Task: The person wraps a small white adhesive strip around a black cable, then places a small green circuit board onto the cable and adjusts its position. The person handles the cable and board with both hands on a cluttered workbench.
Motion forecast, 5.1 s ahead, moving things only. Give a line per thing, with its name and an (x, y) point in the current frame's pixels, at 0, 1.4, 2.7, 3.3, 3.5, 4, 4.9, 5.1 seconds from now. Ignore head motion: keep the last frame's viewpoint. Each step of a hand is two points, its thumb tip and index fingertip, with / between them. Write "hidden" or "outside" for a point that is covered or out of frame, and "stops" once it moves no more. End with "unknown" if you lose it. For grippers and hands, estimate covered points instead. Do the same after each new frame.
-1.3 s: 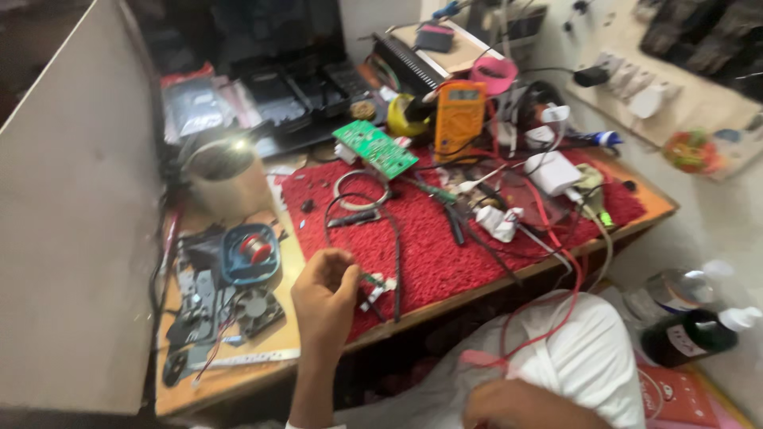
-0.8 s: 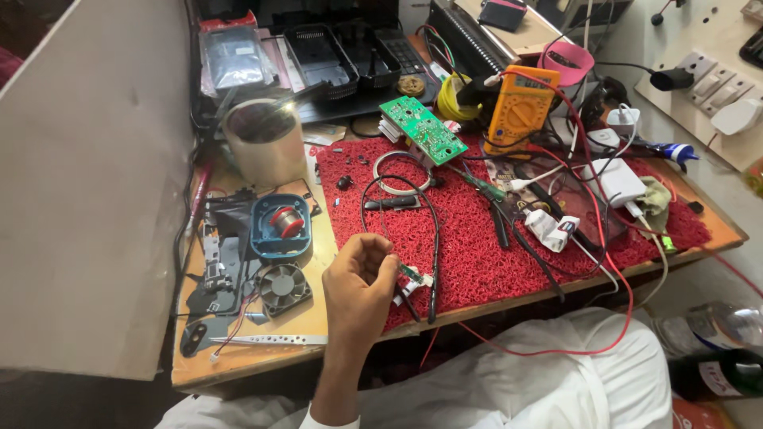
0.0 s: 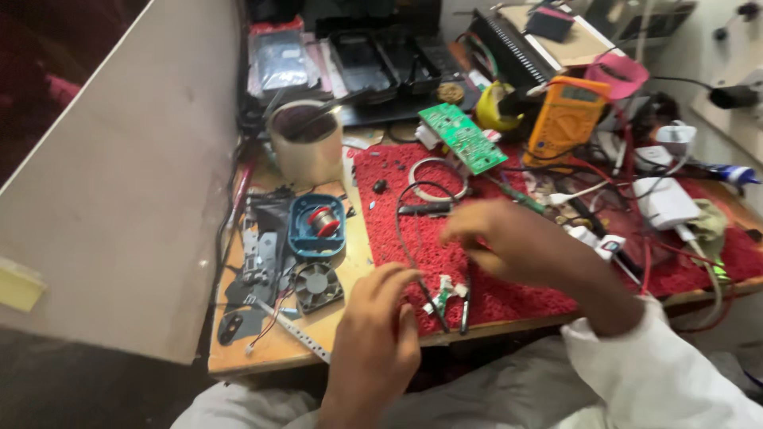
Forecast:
small white adhesive strip: (454, 291) (500, 280) (492, 268) (496, 275) (493, 278) (491, 280) stops
perforated silver tweezers: (293, 330) (314, 346) stops
left hand: (407, 305)/(411, 270) (518, 289)/(488, 278) (500, 275)/(496, 263) (496, 281)/(489, 248) (496, 280)/(487, 247) (495, 284)/(492, 251) (511, 283)/(506, 250) (503, 287)/(497, 251)
right hand: (467, 253)/(445, 240) (534, 287)/(529, 257) (542, 279)/(533, 259) (520, 284)/(510, 250) (513, 288)/(509, 262) (514, 287)/(509, 272) stops

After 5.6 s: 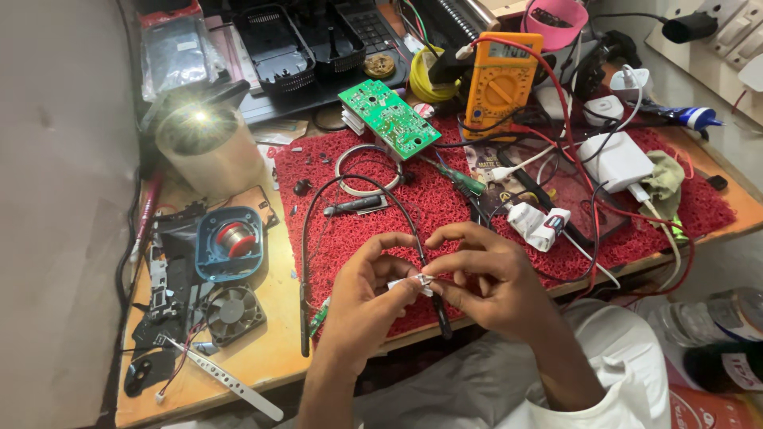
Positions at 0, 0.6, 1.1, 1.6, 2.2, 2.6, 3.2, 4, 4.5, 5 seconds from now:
black neckband earphone cable: (352, 176) (343, 179) (345, 178) (347, 179) (346, 180) (348, 184) (350, 181) (333, 178) stops
small white adhesive strip: (411, 284) (403, 284) (398, 282) (400, 274) (408, 259) (406, 255) (389, 258) (433, 292) (441, 297) (447, 293)
left hand: (419, 281)/(413, 243) (412, 280)/(412, 245) (410, 277)/(408, 243) (409, 281)/(405, 246) (417, 277)/(395, 249) (413, 276)/(382, 235) (405, 271)/(382, 235) (424, 303)/(427, 251) (436, 288)/(432, 246) (434, 278)/(424, 234)
right hand: (435, 289)/(429, 273) (429, 294)/(423, 280) (428, 299)/(415, 276) (427, 282)/(423, 265) (427, 267)/(430, 270) (422, 271)/(424, 266) (448, 267)/(434, 259) (450, 301)/(449, 268) (447, 301)/(441, 282) (458, 293)/(455, 279)

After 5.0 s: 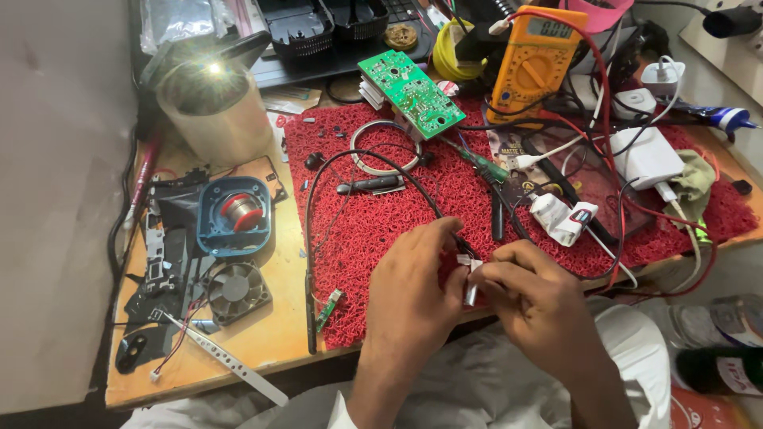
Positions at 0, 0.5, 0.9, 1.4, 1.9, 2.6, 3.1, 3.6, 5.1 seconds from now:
black neckband earphone cable: (355, 151) (343, 152) (345, 153) (345, 147) (354, 137) (350, 142) (368, 141) (366, 146) (369, 150)
small white adhesive strip: (472, 285) (477, 282) (480, 275) (471, 265) (481, 259) (479, 256) (485, 254) (471, 238) (476, 260)
left hand: (460, 268)/(455, 220) (436, 265)/(445, 241) (448, 254)/(452, 228) (448, 257)/(470, 221) (452, 252)/(460, 224) (461, 260)/(456, 236) (461, 252)/(461, 235) (468, 243)/(469, 225) (460, 241)/(459, 212)
right hand: (481, 286)/(479, 271) (488, 283)/(482, 271) (490, 278)/(486, 266) (479, 288)/(478, 257) (489, 283)/(488, 257) (482, 269)/(484, 249) (481, 272)/(486, 246) (483, 253)/(482, 240) (488, 258)/(479, 259)

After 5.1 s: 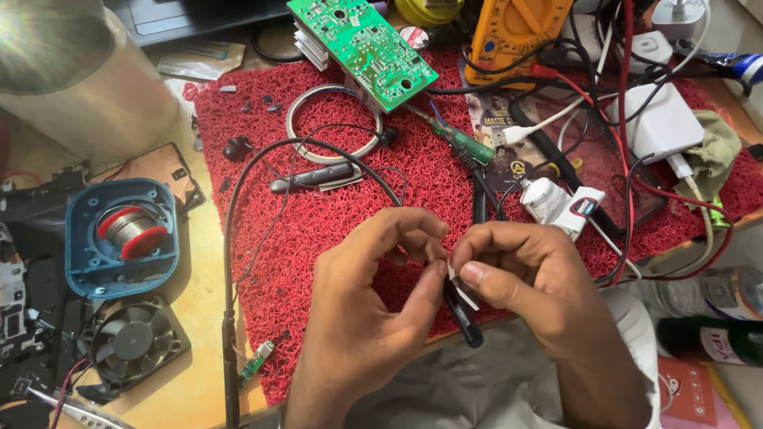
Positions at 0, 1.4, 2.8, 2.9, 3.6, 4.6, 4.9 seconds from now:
black neckband earphone cable: (298, 141) (296, 137) (293, 140) (294, 139) (292, 140) (284, 144) (283, 145)
small white adhesive strip: (459, 286) (431, 281) (428, 280) (430, 281) (426, 281) (415, 278) (413, 273)
left hand: (437, 267)/(435, 228) (420, 293)/(414, 301) (422, 286)/(425, 286) (421, 286)/(426, 288) (418, 284)/(422, 294) (408, 277)/(408, 289) (408, 279)/(409, 292)
right hand: (473, 275)/(461, 274) (424, 301)/(440, 285) (442, 295)/(440, 281) (443, 295)/(441, 281) (434, 294)/(438, 284) (434, 284)/(427, 271) (428, 291)/(424, 278)

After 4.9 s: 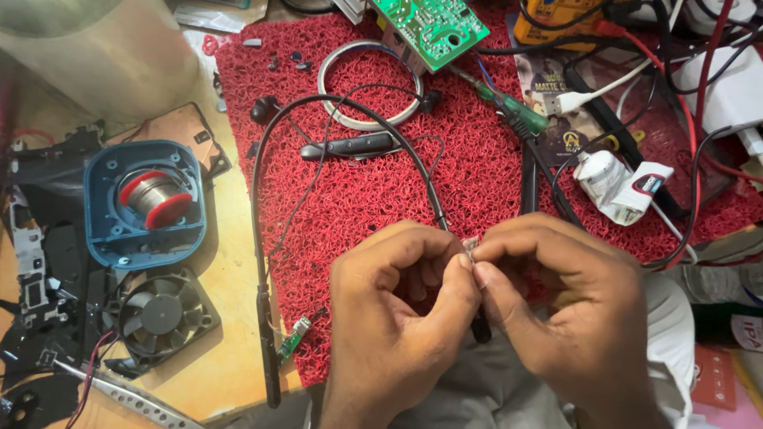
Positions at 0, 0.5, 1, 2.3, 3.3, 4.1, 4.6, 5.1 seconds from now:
black neckband earphone cable: (327, 98) (327, 99) (329, 98) (331, 100) (327, 102) (325, 98) (331, 104) (346, 105)
small white adhesive strip: (470, 251) (475, 269) (472, 271) (458, 254) (457, 248) (454, 237) (449, 249) (464, 258)
left hand: (468, 259)/(467, 272) (473, 274)/(463, 273) (469, 273)/(459, 275) (462, 254)/(455, 269) (463, 251)/(456, 272) (458, 243)/(455, 256) (459, 249)/(447, 271) (472, 265)/(451, 283)
right hand: (484, 271)/(480, 256) (482, 277)/(478, 279) (481, 262)/(477, 270) (472, 252)/(463, 261) (474, 255)/(466, 255) (472, 249)/(465, 244) (469, 256)/(463, 256) (477, 259)/(471, 261)

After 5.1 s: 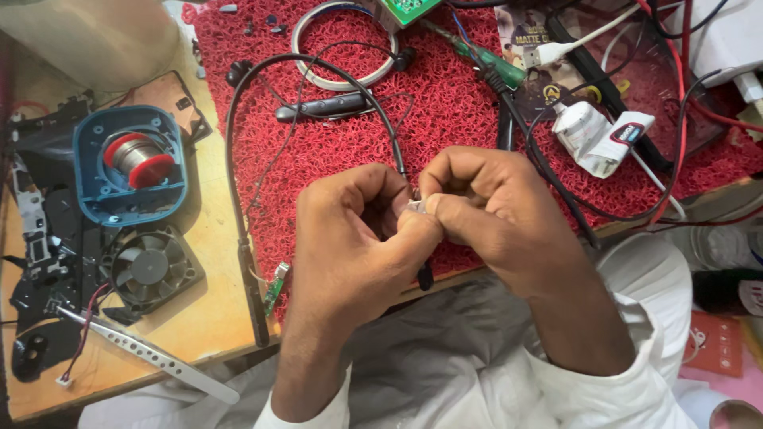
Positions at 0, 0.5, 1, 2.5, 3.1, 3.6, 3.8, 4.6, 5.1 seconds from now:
black neckband earphone cable: (292, 57) (289, 55) (282, 57) (273, 54) (283, 61) (283, 60) (279, 55) (285, 61) (284, 64)
small white adhesive strip: (417, 206) (423, 188) (416, 196) (416, 202) (427, 209) (427, 204) (423, 197) (434, 205) (436, 206)
left hand: (422, 212)/(403, 229) (422, 210)/(415, 196) (414, 202)/(409, 214) (410, 202)/(393, 211) (410, 212)/(398, 217) (413, 207)/(400, 212) (402, 194)/(394, 200) (415, 201)/(408, 191) (412, 189)/(400, 198)
right hand: (431, 208)/(426, 210) (437, 192)/(433, 193) (429, 197)/(427, 201) (444, 204)/(434, 209) (453, 196)/(443, 218) (454, 188)/(436, 213) (453, 185)/(435, 207) (463, 200)/(460, 218) (463, 206)/(450, 221)

